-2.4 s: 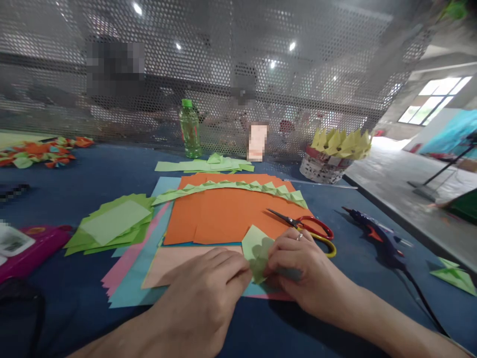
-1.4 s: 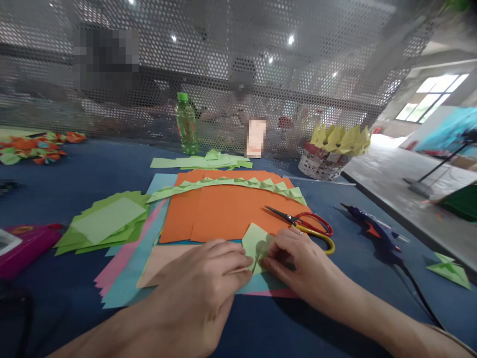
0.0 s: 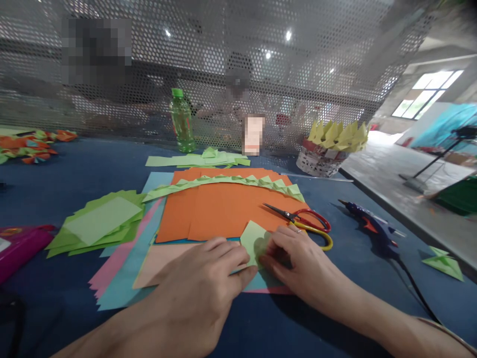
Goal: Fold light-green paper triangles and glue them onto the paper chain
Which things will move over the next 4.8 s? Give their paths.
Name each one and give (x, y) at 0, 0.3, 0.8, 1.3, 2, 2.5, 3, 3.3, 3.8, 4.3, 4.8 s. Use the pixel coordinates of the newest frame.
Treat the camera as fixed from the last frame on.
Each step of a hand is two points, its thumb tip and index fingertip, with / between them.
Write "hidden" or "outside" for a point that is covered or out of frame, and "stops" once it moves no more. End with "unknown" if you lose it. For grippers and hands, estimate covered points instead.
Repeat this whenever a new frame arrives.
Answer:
light-green folded paper square: (253, 244) (253, 243) (254, 244) (255, 245) (256, 245) (259, 246) (265, 250) (268, 257) (264, 247) (258, 251) (256, 250)
left hand: (234, 287)/(257, 285) (232, 288)/(254, 285) (236, 286)/(256, 283) (238, 289)/(258, 284) (235, 286)/(257, 284) (234, 288)/(256, 284) (237, 282)/(259, 283) (243, 280)/(264, 277) (247, 281)/(263, 275) (239, 275)/(255, 272) (239, 274)/(254, 272)
right hand: (267, 256)/(274, 263) (266, 258)/(271, 259) (271, 259)/(271, 256) (279, 260)/(273, 255) (280, 261)/(273, 253) (283, 250)/(270, 240) (279, 241)/(270, 226) (278, 244)/(271, 231) (282, 235)/(265, 248) (286, 250)/(266, 256) (285, 257)/(263, 265)

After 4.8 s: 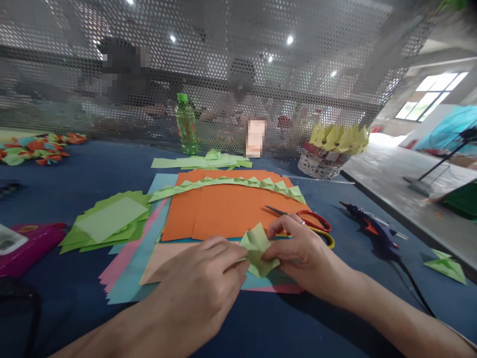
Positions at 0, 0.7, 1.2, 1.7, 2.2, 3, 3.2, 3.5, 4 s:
left hand: (241, 272)/(255, 271) (242, 271)/(248, 276) (242, 272)/(244, 282) (241, 273)/(251, 276) (241, 278)/(253, 272) (238, 262)/(249, 267) (239, 261)/(249, 266) (238, 261)/(249, 266) (240, 265)/(250, 267)
right hand: (286, 257)/(264, 264) (274, 255)/(258, 259) (271, 257)/(267, 266) (266, 253)/(271, 264) (285, 178)/(273, 167) (268, 159)/(268, 152) unknown

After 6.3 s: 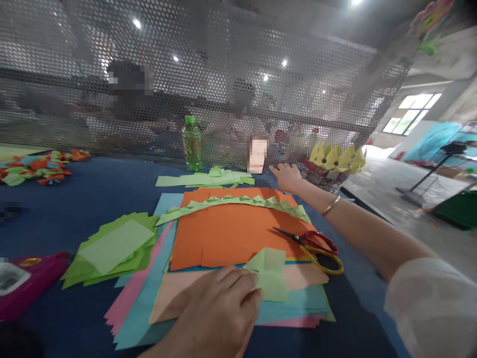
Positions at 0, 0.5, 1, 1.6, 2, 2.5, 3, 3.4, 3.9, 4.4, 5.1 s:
left hand: (253, 304)/(266, 302) (252, 309)/(264, 306) (255, 301)/(266, 303) (256, 307)/(271, 302) (256, 306)/(270, 303) (254, 309)/(266, 309) (253, 316)/(272, 301) (255, 310)/(264, 312) (255, 311)/(264, 314) (258, 308)/(263, 312) (261, 305)/(263, 314)

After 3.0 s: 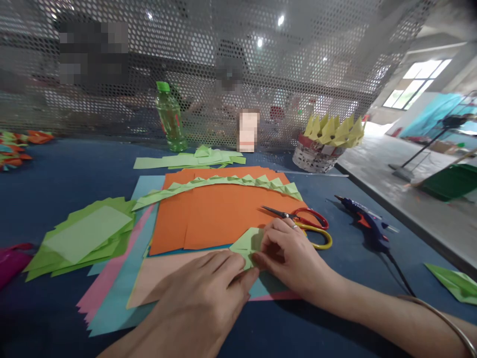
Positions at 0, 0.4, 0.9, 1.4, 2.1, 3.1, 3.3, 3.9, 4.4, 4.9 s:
light-green folded paper square: (249, 247) (249, 247) (250, 248) (253, 250) (255, 250) (257, 250) (258, 253) (276, 227) (253, 247) (250, 247)
left hand: (238, 293)/(258, 277) (240, 288)/(250, 288) (239, 289)/(250, 290) (242, 287)/(249, 288) (244, 285)/(248, 291) (244, 287)/(253, 287) (244, 282)/(256, 280) (238, 277)/(255, 267) (243, 279)/(252, 263) (244, 283)/(250, 278)
right hand: (256, 254)/(267, 257) (257, 254)/(267, 257) (259, 253)/(267, 250) (274, 249)/(267, 242) (276, 250)/(266, 237) (273, 234)/(262, 225) (285, 243)/(269, 251) (294, 240)/(283, 232) (265, 267)/(258, 270) (259, 254)/(267, 257)

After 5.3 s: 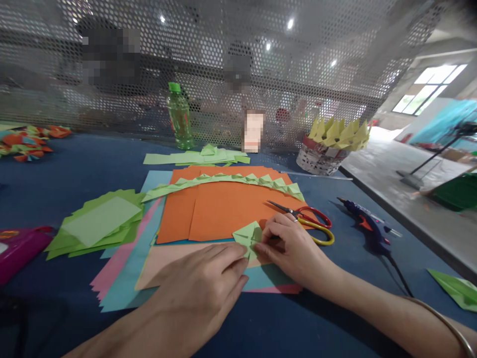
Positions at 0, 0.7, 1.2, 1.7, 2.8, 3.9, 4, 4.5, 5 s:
left hand: (242, 272)/(245, 278) (244, 278)/(254, 267) (245, 280)/(254, 268) (253, 278)/(251, 272) (248, 280)/(249, 275) (247, 277)/(256, 271) (246, 278)/(255, 271) (247, 273)/(254, 265) (246, 272)/(254, 263)
right hand: (257, 246)/(266, 247) (259, 246)/(266, 247) (263, 247)/(267, 241) (263, 249)/(268, 241) (275, 245)/(266, 235) (264, 245)/(255, 254) (265, 246)/(256, 255) (262, 256)/(259, 259) (266, 257)/(262, 262)

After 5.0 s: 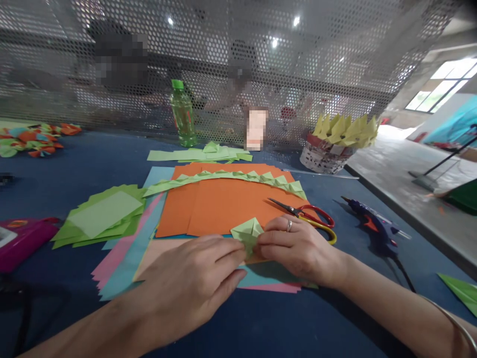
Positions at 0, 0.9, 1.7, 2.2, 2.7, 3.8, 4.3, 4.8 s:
light-green folded paper square: (247, 237) (247, 236) (250, 239) (249, 238) (249, 237) (254, 246) stops
left hand: (242, 268)/(251, 259) (246, 275)/(253, 262) (245, 276)/(250, 264) (244, 276)/(251, 264) (244, 274)/(252, 265) (247, 282)/(258, 268) (252, 290)/(260, 274) (252, 298)/(262, 278)
right hand: (264, 254)/(260, 260) (270, 248)/(265, 260) (273, 247)/(270, 256) (275, 246)/(263, 249) (274, 233)/(248, 233) (272, 249)/(260, 260) (272, 254)/(263, 264) (272, 261)/(267, 267)

